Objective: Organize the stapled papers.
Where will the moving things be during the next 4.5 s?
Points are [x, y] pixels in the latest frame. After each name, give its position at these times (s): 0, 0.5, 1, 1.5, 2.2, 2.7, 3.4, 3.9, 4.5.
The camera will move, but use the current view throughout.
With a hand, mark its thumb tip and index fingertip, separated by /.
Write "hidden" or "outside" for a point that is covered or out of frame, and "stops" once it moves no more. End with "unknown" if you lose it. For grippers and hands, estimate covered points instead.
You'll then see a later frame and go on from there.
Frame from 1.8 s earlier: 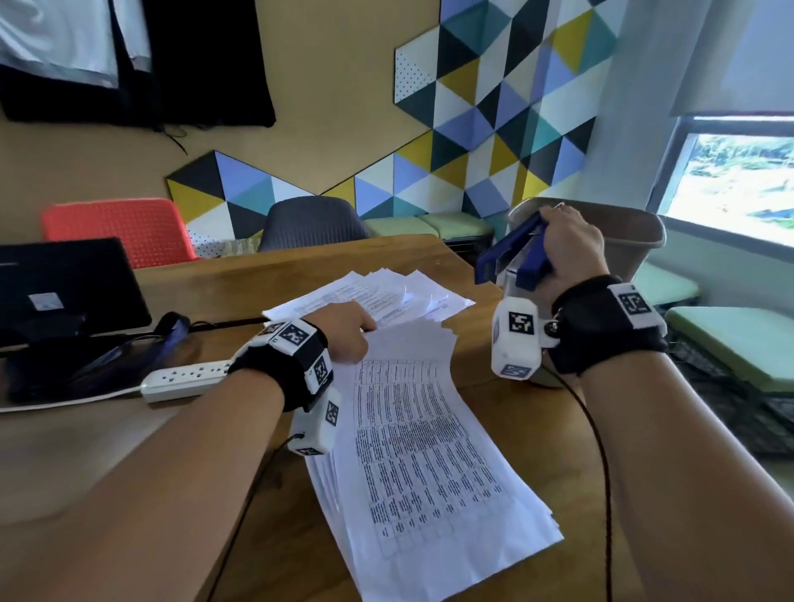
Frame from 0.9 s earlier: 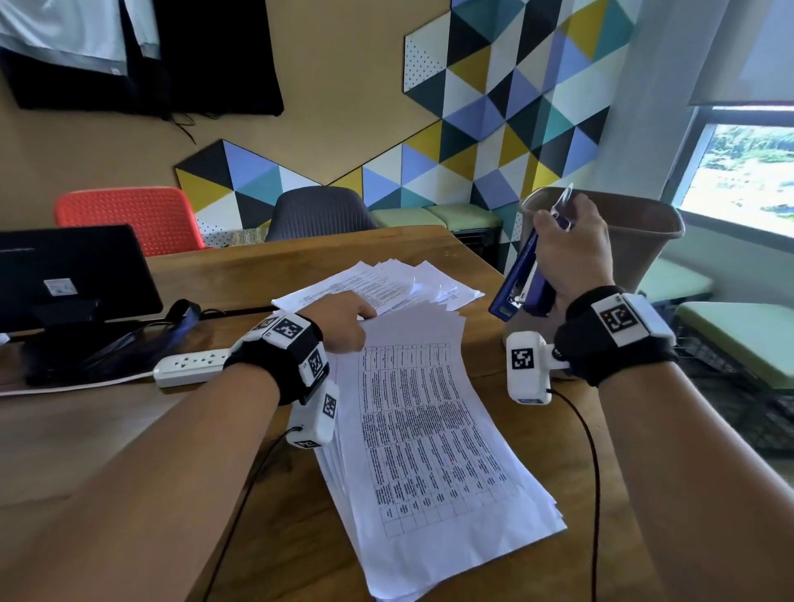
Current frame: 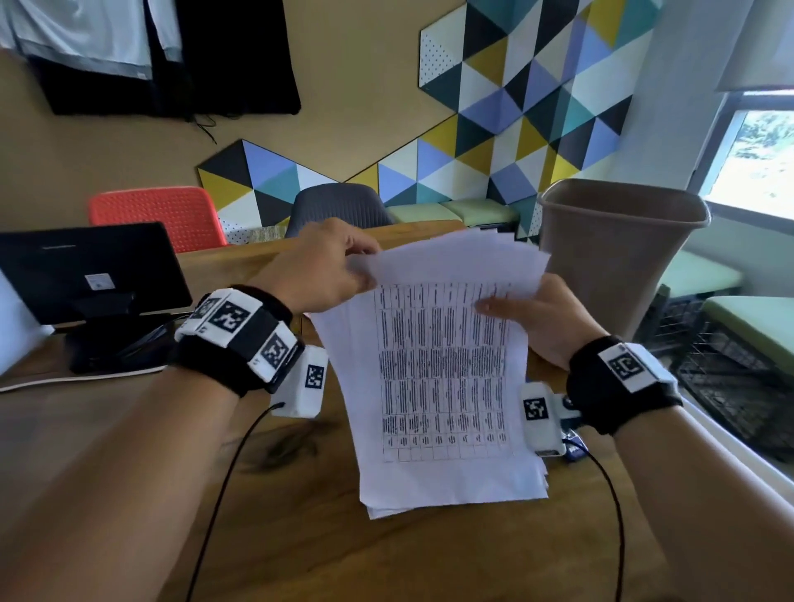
stack of printed papers: [440, 369] [437, 301] [449, 300] [449, 313] [463, 321] [455, 338] [465, 304] [455, 302] [463, 312]
left hand: [378, 278]/[386, 270] [373, 256]/[362, 219] [364, 260]/[353, 242] [353, 219]/[330, 126] [359, 182]/[374, 180] [352, 191]/[347, 182] [356, 187]/[373, 148] [363, 193]/[381, 171] [368, 185]/[382, 171]
right hand: [480, 308]/[478, 279] [491, 251]/[494, 245] [495, 279]/[496, 264] [484, 315]/[483, 298] [512, 298]/[509, 280] [504, 301]/[500, 283] [501, 279]/[505, 273] [499, 282]/[496, 274] [507, 288]/[503, 286]

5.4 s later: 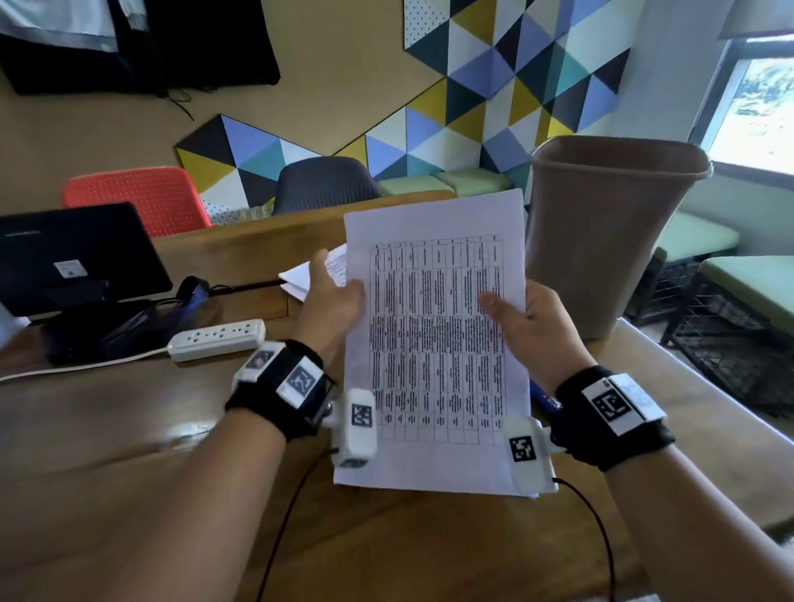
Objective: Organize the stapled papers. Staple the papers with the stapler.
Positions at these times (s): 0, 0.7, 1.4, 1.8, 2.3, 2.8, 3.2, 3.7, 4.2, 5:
blue stapler: [543, 402] [543, 402] [543, 402] [543, 402] [505, 318] [460, 267] [453, 273] [459, 261] [475, 262] [511, 365]
stack of printed papers: [435, 341] [442, 268] [437, 295] [409, 360] [400, 460] [414, 470] [418, 465] [424, 470] [432, 463] [404, 369]
left hand: [359, 281]/[332, 250] [359, 295]/[336, 251] [312, 170]/[299, 101] [309, 234]/[331, 218] [338, 334]/[350, 321] [400, 311]/[408, 315] [415, 308]/[422, 307] [447, 302]/[440, 301] [426, 301]/[431, 298] [334, 279]/[341, 282]
right hand: [482, 292]/[475, 285] [498, 277]/[505, 252] [493, 288]/[488, 265] [500, 321]/[521, 330] [510, 324]/[524, 329] [450, 297]/[458, 267] [433, 299]/[443, 279] [454, 252]/[455, 278] [487, 240]/[478, 261] [494, 336]/[517, 351]

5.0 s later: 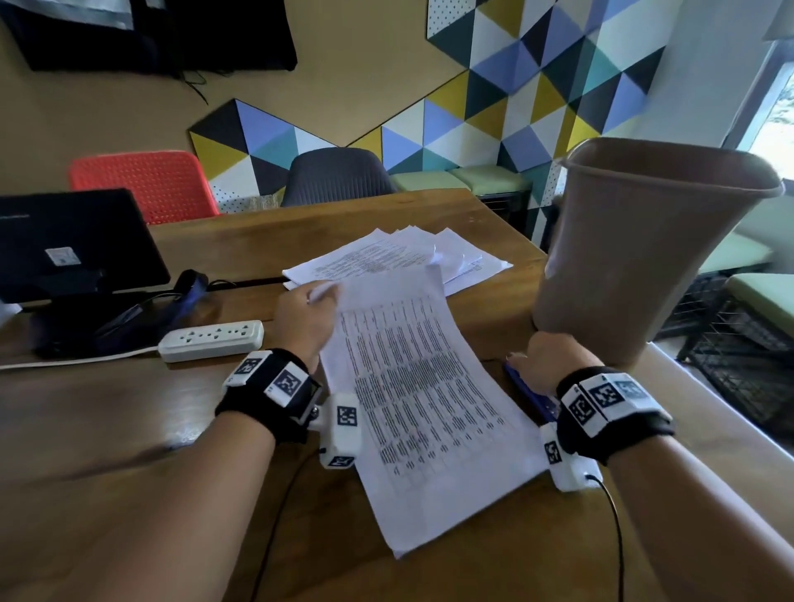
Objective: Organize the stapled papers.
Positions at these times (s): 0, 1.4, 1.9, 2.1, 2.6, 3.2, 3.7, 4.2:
blue stapler: [531, 395] [580, 392] stops
stack of printed papers: [409, 387] [424, 317] [422, 309] [422, 273] [462, 260] [392, 282] [473, 260] [418, 276]
stapled printed paper set: [354, 261] [360, 253] [339, 254] [325, 209] [319, 234] [373, 283] hidden hidden
stapled printed paper set: hidden hidden hidden hidden hidden hidden [362, 268] [325, 239]
left hand: [339, 284]/[346, 288] [364, 299]/[315, 276] [270, 282]/[275, 280] [245, 224]/[260, 221] [219, 139]/[231, 143] [313, 205]/[309, 204] [351, 289]/[327, 282] [287, 249]/[295, 247]
right hand: [510, 354]/[534, 372] [471, 297]/[472, 297] [470, 300]/[465, 289] [474, 276]/[467, 262] [494, 267]/[488, 253] [423, 281]/[422, 276] [495, 286]/[508, 269] [459, 284]/[456, 265]

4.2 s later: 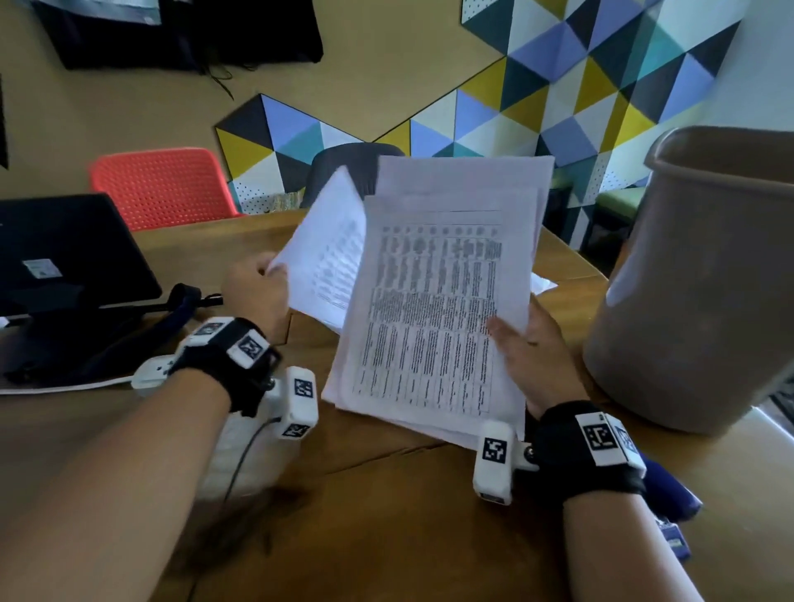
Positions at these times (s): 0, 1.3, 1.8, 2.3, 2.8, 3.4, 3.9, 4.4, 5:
stack of printed papers: [437, 304] [400, 300] [414, 220] [418, 253] [523, 262] [503, 259] [483, 246] [400, 273] [405, 259]
stapled printed paper set: hidden hidden hidden hidden [388, 284] [366, 304] [341, 309] [271, 297] hidden
left hand: [280, 266]/[291, 263] [258, 155]/[278, 162] [319, 235]/[294, 175] [350, 290]/[342, 253] [386, 327]/[373, 312] [334, 352]/[299, 303] [292, 321]/[272, 274] [251, 158]/[267, 166] [303, 209]/[324, 221]
right hand: [488, 316]/[486, 291] [468, 319]/[460, 295] [490, 269]/[505, 224] [469, 302]/[473, 281] [555, 303]/[565, 279] [542, 297]/[544, 279] [523, 286]/[523, 264] [469, 307]/[462, 283] [472, 296]/[489, 263]

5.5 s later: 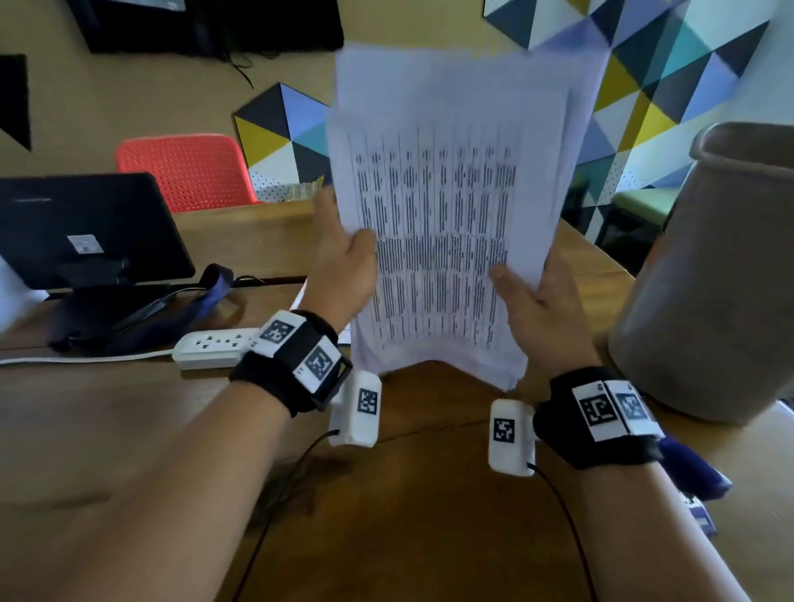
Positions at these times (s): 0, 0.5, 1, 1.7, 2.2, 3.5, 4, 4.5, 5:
stack of printed papers: [440, 230] [496, 237] [469, 212] [498, 211] [413, 278] [464, 220] [459, 221] [522, 222] [543, 197]
stapled paper set marked I.T.: [344, 307] [358, 302] [338, 228] [345, 240] [311, 348] [511, 77] hidden hidden hidden
stapled printed paper set: hidden hidden hidden hidden hidden hidden hidden [404, 315] [442, 339]
left hand: [358, 232]/[354, 198] [319, 324]/[300, 297] [312, 187]/[324, 191] [275, 135]/[292, 138] [300, 204]/[309, 196] [368, 241]/[383, 189] [365, 224]/[357, 199] [387, 345]/[389, 335] [390, 354]/[372, 344]
right hand: [496, 262]/[503, 236] [538, 280]/[535, 260] [531, 271]/[527, 248] [543, 277]/[541, 258] [488, 307]/[474, 292] [484, 293]/[490, 289] [520, 237]/[509, 230] [530, 278]/[531, 267] [555, 256]/[560, 246]

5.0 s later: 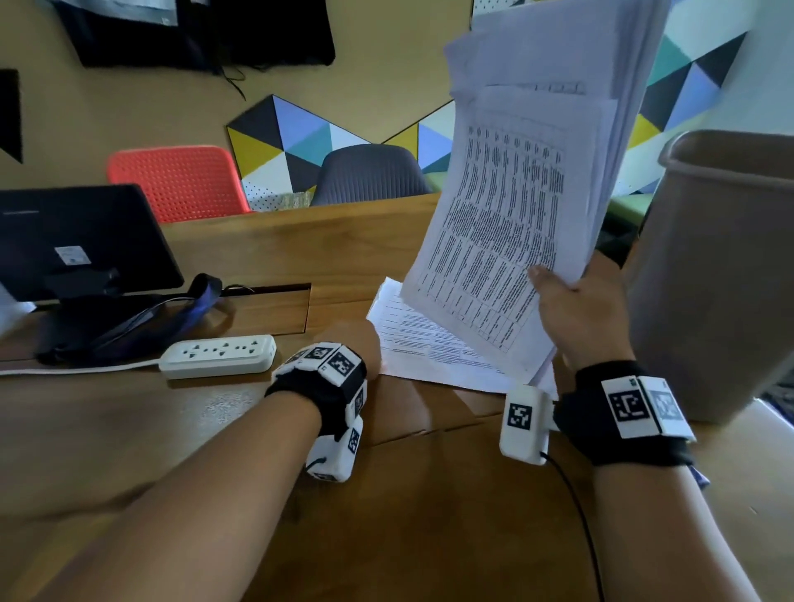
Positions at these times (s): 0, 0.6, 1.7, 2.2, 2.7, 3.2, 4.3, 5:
stack of printed papers: [521, 205] [545, 211] [434, 216] [419, 275] [423, 309] [445, 302] [344, 402] [358, 390]
stapled printed paper set: [428, 345] [351, 309] [407, 259] hidden hidden hidden hidden hidden
left hand: [377, 361]/[359, 351] [277, 238]/[287, 234] [293, 172]/[272, 153] [330, 318]/[313, 277] [305, 298]/[302, 276] [351, 383]/[355, 368] [263, 467]/[259, 450] [347, 449]/[345, 388]
right hand: [533, 261]/[539, 252] [559, 270]/[563, 255] [470, 277]/[468, 248] [468, 351]/[466, 346] [477, 337]/[489, 318] [461, 386]/[467, 361] [410, 427]/[410, 420] [426, 391]/[442, 387]

